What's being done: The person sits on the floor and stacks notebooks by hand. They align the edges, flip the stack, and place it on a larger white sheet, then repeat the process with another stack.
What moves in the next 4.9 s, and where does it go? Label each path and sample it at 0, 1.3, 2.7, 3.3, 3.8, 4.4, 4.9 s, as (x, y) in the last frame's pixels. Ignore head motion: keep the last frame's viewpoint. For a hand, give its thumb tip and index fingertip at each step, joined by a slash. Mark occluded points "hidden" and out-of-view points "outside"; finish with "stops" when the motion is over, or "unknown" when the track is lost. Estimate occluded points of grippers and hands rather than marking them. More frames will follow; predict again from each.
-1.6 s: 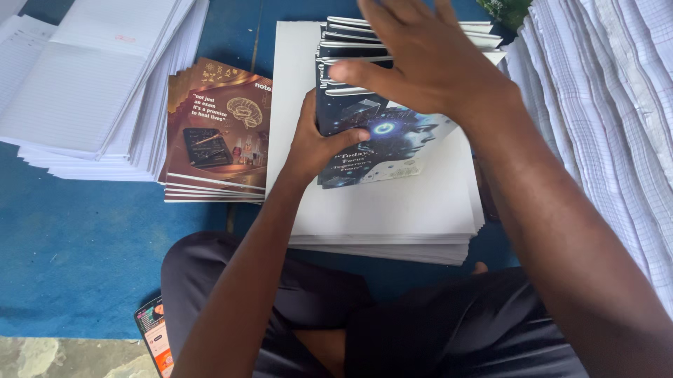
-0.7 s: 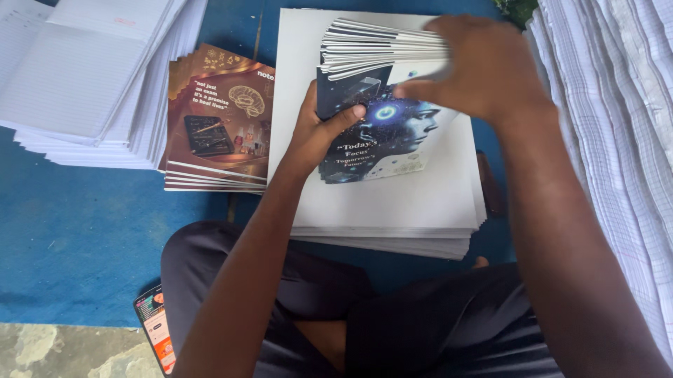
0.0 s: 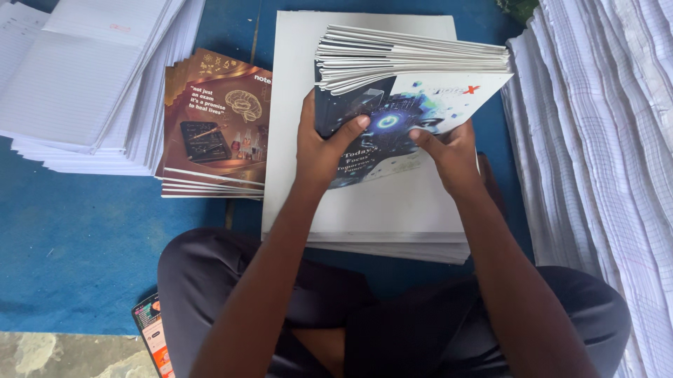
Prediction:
stack of dark blue notebooks with a face on the cover: (400, 105) (402, 95) (379, 133) (378, 132) (379, 134) stops
left hand: (365, 119)/(338, 83) (370, 120)/(340, 95) (366, 123)/(343, 142) (370, 122)/(330, 133) (367, 157)/(354, 111) (381, 167)/(349, 125) (377, 168)/(347, 128)
right hand: (413, 133)/(433, 100) (409, 130)/(435, 103) (399, 147)/(419, 121) (398, 149)/(407, 126) (398, 149)/(407, 127) (398, 152)/(409, 129) (394, 139)/(408, 122)

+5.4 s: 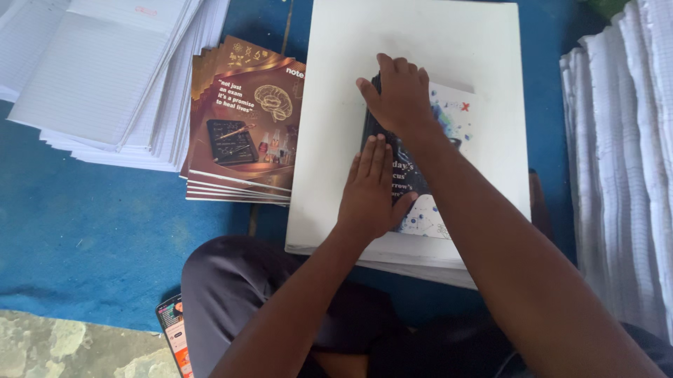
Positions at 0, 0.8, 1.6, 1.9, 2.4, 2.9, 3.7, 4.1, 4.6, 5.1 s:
left hand: (415, 193)/(384, 146) (412, 191)/(384, 145) (366, 137)/(358, 137) (364, 139)/(359, 136) (361, 141)/(358, 139) (360, 142)/(359, 138) (359, 143)/(356, 139) (361, 137)/(356, 132) (360, 136)/(355, 133) (364, 155)/(354, 168)
right hand: (362, 84)/(381, 57) (354, 92)/(377, 87) (357, 93)/(375, 88) (353, 95)/(374, 89) (360, 70)/(378, 87) (360, 73)/(376, 88) (365, 60)/(377, 83) (345, 86)/(355, 74) (343, 95)/(359, 82) (349, 88)/(359, 83)

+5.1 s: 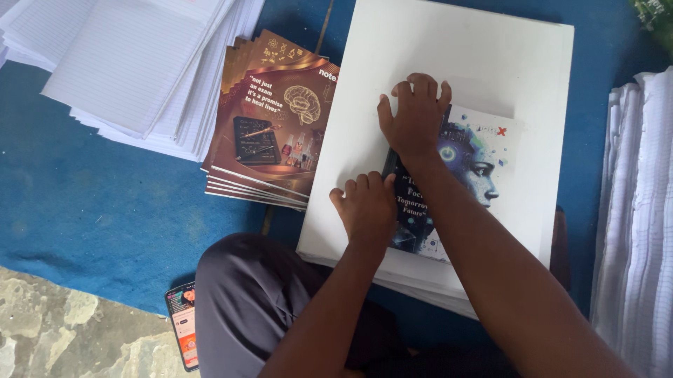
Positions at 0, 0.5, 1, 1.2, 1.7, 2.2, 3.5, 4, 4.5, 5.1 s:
stack of dark blue notebooks with a face on the cover: (447, 181) (450, 183) (453, 187) (450, 190) (453, 193) (457, 184) (450, 176) stops
left hand: (391, 176)/(378, 187) (382, 178)/(379, 185) (383, 182)/(380, 189) (383, 182)/(380, 189) (387, 181)/(383, 188) (398, 164)/(387, 187) (250, 123)/(209, 115) (253, 116)/(219, 121) (257, 115)/(208, 112) (244, 112)/(244, 118)
right hand: (384, 98)/(396, 94) (379, 103)/(392, 91) (364, 131)/(393, 101) (363, 130)/(393, 99) (412, 117)/(433, 79) (490, 197)/(511, 197) (487, 204)/(499, 201) (488, 204)/(502, 203) (490, 204)/(507, 200) (488, 202)/(507, 196)

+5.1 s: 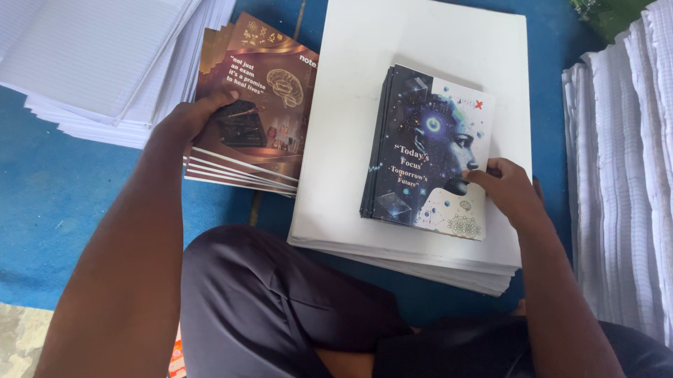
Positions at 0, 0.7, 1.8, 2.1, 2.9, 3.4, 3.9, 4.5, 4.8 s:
stack of dark blue notebooks with a face on the cover: (430, 152) (432, 149) (430, 149) (432, 150) (442, 149) (438, 146) (438, 115) (456, 62) (459, 54)
stack of maroon notebooks with a brain on the cover: (253, 105) (256, 98) (291, 81) (314, 83) (348, 108) (346, 109) (349, 106) (345, 91) (347, 86)
left hand: (232, 95)/(228, 107) (237, 102)/(223, 107) (276, 45)/(235, 6) (304, 55)/(261, 19) (340, 109)/(293, 46) (337, 107)/(298, 46) (342, 111)/(315, 62) (339, 106)/(312, 60) (336, 106)/(313, 62)
right hand: (466, 174)/(480, 171) (468, 172)/(481, 169) (465, 172)/(478, 166) (465, 172)/(477, 168) (424, 239)/(436, 162) (421, 231)/(427, 163) (412, 197)/(439, 128) (429, 143)/(464, 72) (432, 136)/(466, 68)

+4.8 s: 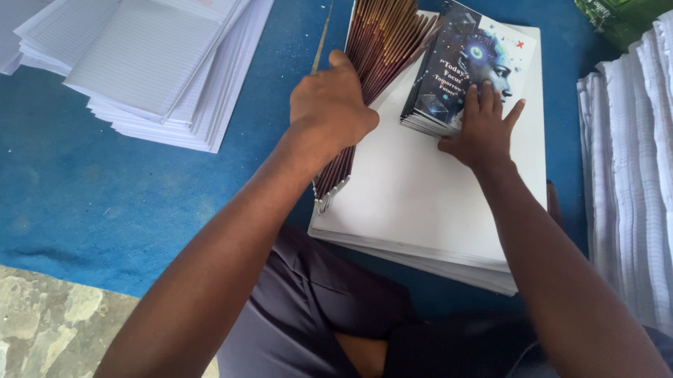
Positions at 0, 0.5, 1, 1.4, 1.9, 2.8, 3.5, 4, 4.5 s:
stack of dark blue notebooks with a face on the cover: (470, 73) (479, 79) (540, 111) (554, 116) (523, 95) (490, 83) (509, 85) stops
stack of maroon notebooks with a brain on the cover: (363, 97) (350, 102) (409, 152) (413, 149) (423, 181) (414, 210) (436, 191) (463, 181) (461, 178)
left hand: (352, 116)/(333, 76) (341, 110)/(313, 59) (367, 164)/(381, 114) (366, 157)/(390, 96) (348, 197)/(379, 153) (369, 232)/(397, 173) (402, 200)/(423, 162) (432, 227)/(459, 133) (441, 199)/(436, 156)
right hand: (443, 149)/(477, 86) (451, 180)/(479, 139) (480, 197)/(571, 132) (487, 224)/(551, 162) (529, 194)/(541, 169) (477, 156)/(478, 127) (574, 98)/(580, 66) (447, 252)/(507, 129) (474, 207)/(498, 154)

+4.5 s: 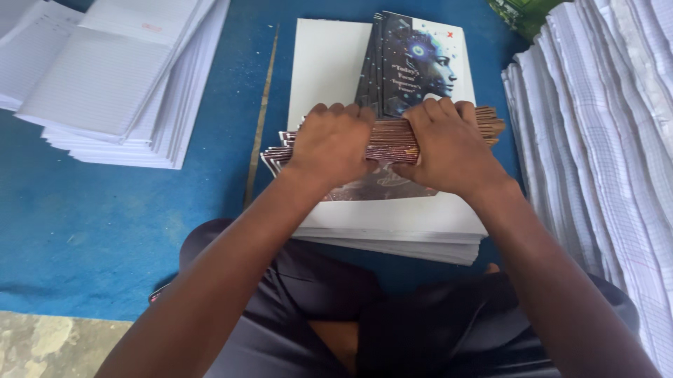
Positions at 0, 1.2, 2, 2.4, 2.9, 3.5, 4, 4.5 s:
stack of maroon notebooks with a brain on the cover: (383, 147) (387, 145) (390, 143) (391, 145) (393, 144) (395, 144) (396, 146) (400, 160)
left hand: (369, 167)/(359, 130) (251, 129)/(290, 114) (283, 122)/(282, 118) (369, 119)/(339, 115) (357, 102)/(341, 116) (359, 97)/(344, 114) (400, 178)/(397, 110) (399, 170)/(408, 143)
right hand: (398, 171)/(409, 123) (385, 192)/(404, 95) (380, 177)/(396, 122) (380, 173)/(393, 124) (397, 170)/(433, 101) (403, 158)/(450, 129) (406, 164)/(447, 125) (435, 186)/(462, 126)

